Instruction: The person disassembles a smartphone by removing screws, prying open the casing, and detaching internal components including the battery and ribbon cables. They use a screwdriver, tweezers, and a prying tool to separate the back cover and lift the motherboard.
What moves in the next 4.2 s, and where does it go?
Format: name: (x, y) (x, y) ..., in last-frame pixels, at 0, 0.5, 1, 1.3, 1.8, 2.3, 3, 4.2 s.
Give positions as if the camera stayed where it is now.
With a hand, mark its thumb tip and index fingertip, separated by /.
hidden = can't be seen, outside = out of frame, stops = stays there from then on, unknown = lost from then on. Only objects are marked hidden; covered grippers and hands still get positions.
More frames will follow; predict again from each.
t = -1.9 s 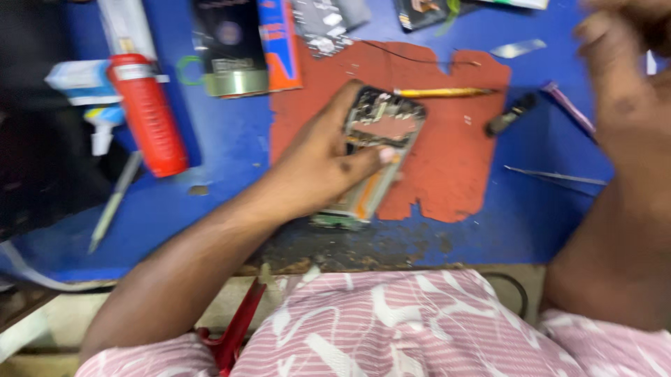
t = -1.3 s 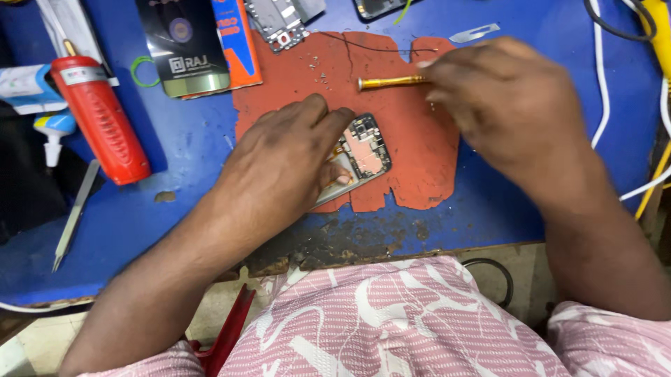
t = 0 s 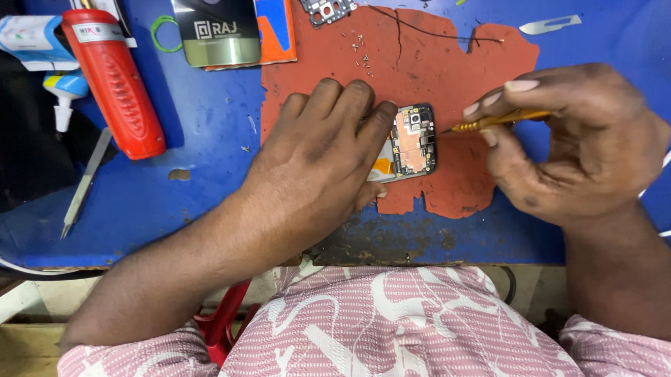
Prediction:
opened smartphone frame: (383, 150) (382, 150) (382, 147) (383, 147) (379, 147) (358, 147) (358, 147) (376, 148)
gold precision screwdriver: (503, 119) (490, 122) hidden hidden hidden (445, 133) hidden (466, 136)
left hand: (377, 199)/(386, 106) (373, 201)/(387, 106) (374, 196)/(388, 105) (374, 198)/(389, 103) (388, 196)/(401, 143) (283, 39)/(291, 33) (368, 111)/(373, 96) (401, 146)/(396, 130)
right hand: (499, 123)/(532, 82) (479, 113)/(498, 90) (461, 143)/(448, 137) (474, 128)/(460, 121) (481, 141)/(458, 124) (481, 126)/(457, 121) (472, 123)/(435, 111) (467, 134)/(495, 108)

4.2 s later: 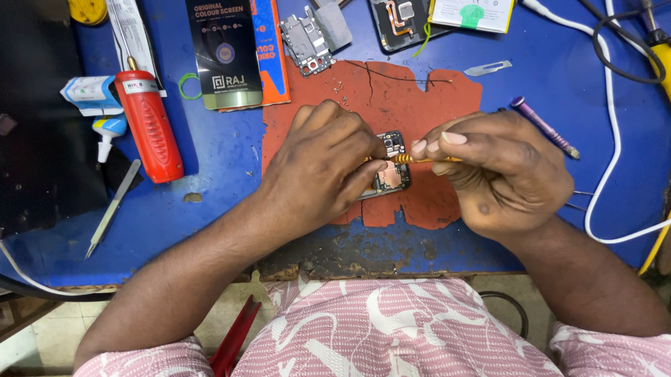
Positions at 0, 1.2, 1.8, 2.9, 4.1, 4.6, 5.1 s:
opened smartphone frame: (362, 173) (340, 174) (340, 174) (344, 174) stops
gold precision screwdriver: (432, 158) (444, 137) (438, 104) stops
motherboard with copper shield: (391, 165) (391, 165) (391, 165) (380, 154) (377, 161) stops
left hand: (383, 171)/(377, 157) (310, 108)/(303, 103) (352, 152)/(342, 133) (346, 205)/(344, 138) (349, 210)/(345, 143) (351, 212)/(346, 145) (351, 216)/(346, 146)
right hand: (434, 156)/(451, 135) (461, 131)/(480, 113) (448, 115)/(445, 85) (390, 171)/(379, 172) (384, 196)/(388, 184) (380, 196)/(394, 196) (388, 200)/(397, 202)

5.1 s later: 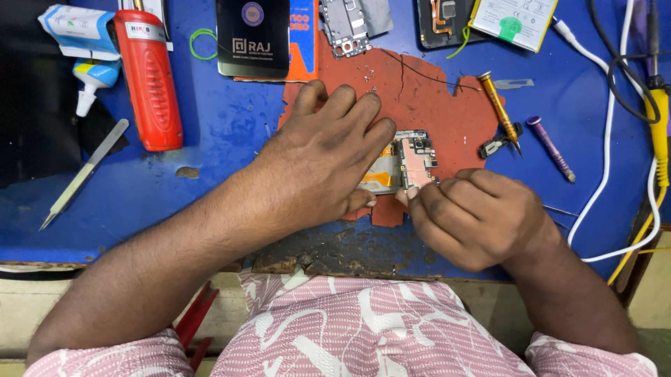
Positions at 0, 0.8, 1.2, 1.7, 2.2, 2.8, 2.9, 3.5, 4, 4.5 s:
opened smartphone frame: (377, 165) (386, 159) (384, 157) (417, 138) (452, 111) (450, 113) (451, 113) (447, 152) (408, 68) (387, 65)
motherboard with copper shield: (416, 159) hidden hidden (526, 25) stops
long steel tweezers: (561, 216) (561, 216) (561, 216) (561, 216) (561, 216) (561, 216) (561, 216) (561, 216) (561, 216) (628, 199)
green charging board with orange ribbon cable: hidden hidden hidden hidden (369, 127) (371, 130) (372, 130) (369, 201) (353, 150) (362, 145)
left hand: (364, 208)/(375, 135) (357, 196)/(374, 119) (358, 201)/(373, 131) (390, 186)/(414, 97) (362, 81)/(385, 66) (364, 88)/(385, 77) (365, 90)/(386, 80) (418, 135)/(439, 124) (343, 51)/(413, 73) (331, 54)/(404, 67)
right hand: (411, 197)/(423, 200) (533, 54)/(550, 54) (539, 59)/(554, 53) (488, 124)/(491, 70) (510, 112)/(512, 51) (511, 109)/(515, 50) (514, 109)/(519, 48) (506, 119)/(501, 75) (525, 176)/(542, 162) (579, 193)/(580, 177)

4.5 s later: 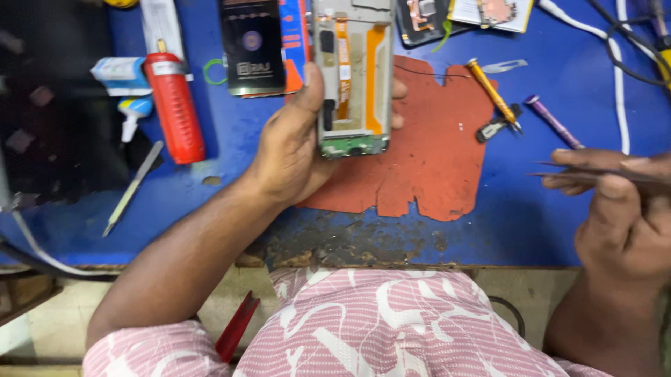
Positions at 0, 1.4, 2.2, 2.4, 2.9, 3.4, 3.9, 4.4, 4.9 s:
opened smartphone frame: (353, 68) (369, 83) (372, 85) (370, 79) (367, 81) (362, 71) (353, 74) (362, 94) (368, 86)
long steel tweezers: (613, 176) (478, 226) (450, 231) (428, 230) (428, 230) (431, 231) (472, 228) (455, 222) (485, 238)
green charging board with orange ribbon cable: (352, 146) (378, 145) (382, 144) (389, 152) (389, 154) (396, 153) (417, 142) (430, 165) (416, 169)
left hand: (305, 65)/(383, 69) (315, 77)/(398, 72) (325, 80)/(398, 76) (330, 90)/(402, 79) (331, 98)/(401, 70) (340, 105)/(400, 67) (358, 139)/(391, 60) (365, 176)/(382, 35) (345, 150)/(398, 47)
right hand: (585, 177)/(591, 161) (405, 191)/(431, 191) (404, 193)/(412, 194) (400, 192)/(403, 199) (401, 198)/(402, 200) (406, 194)/(405, 199) (432, 172)/(435, 174) (430, 180)/(436, 184) (432, 182)/(452, 189)

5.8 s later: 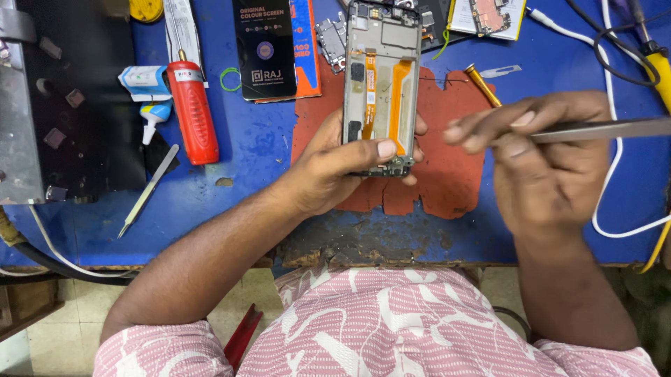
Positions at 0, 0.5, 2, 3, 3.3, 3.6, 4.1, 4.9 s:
opened smartphone frame: (381, 89) (381, 88) (392, 94) (406, 102) stops
long steel tweezers: (587, 131) (426, 197) (418, 189) (448, 162) (458, 155) (503, 130) (449, 146) (429, 165)
green charging board with orange ribbon cable: hidden hidden (406, 148) (421, 135) (430, 126) (464, 101) (419, 122) (449, 137)
left hand: (385, 148)/(411, 115) (393, 140)/(408, 126) (361, 103)/(409, 122) (376, 112)/(424, 143) (375, 114)/(422, 141) (375, 114)/(413, 145) (374, 113)/(420, 129) (379, 120)/(414, 141)
right hand: (484, 144)/(510, 124) (402, 169)/(404, 140) (396, 164)/(411, 134) (414, 151)/(454, 111) (425, 144)/(469, 106) (465, 121)/(518, 77) (410, 156)/(445, 90) (412, 131)/(440, 113)

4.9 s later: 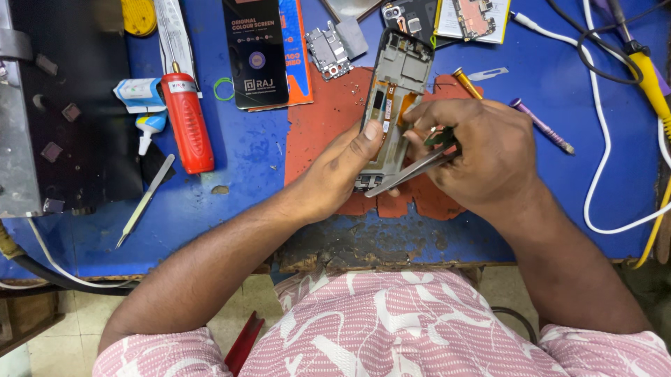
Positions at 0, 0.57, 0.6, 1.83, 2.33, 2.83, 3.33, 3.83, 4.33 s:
opened smartphone frame: (394, 110) (395, 111) (396, 110) (385, 112) (309, 73) (300, 69) (348, 90) (364, 86) (365, 91)
long steel tweezers: (421, 168) (418, 171) (419, 171) (532, 104) (483, 72) (384, 18) (590, 67) (550, 111) (534, 118)
green charging board with orange ribbon cable: (440, 139) (432, 153) (434, 152) (518, 99) (497, 59) hidden hidden hidden hidden
left hand: (371, 125)/(407, 144) (375, 128)/(416, 129) (376, 129)/(418, 132) (370, 120)/(397, 144) (271, 79)/(334, 65) (252, 69)/(323, 52) (297, 93)/(379, 88) (292, 92)/(387, 99) (305, 96)/(390, 103)
right hand: (404, 134)/(430, 116) (400, 133)/(409, 103) (401, 132)/(410, 103) (473, 99)/(521, 63) (457, 84)/(491, 60) (396, 23)/(410, 6) (569, 50)/(518, 78) (555, 94)/(502, 127) (492, 119)/(487, 108)

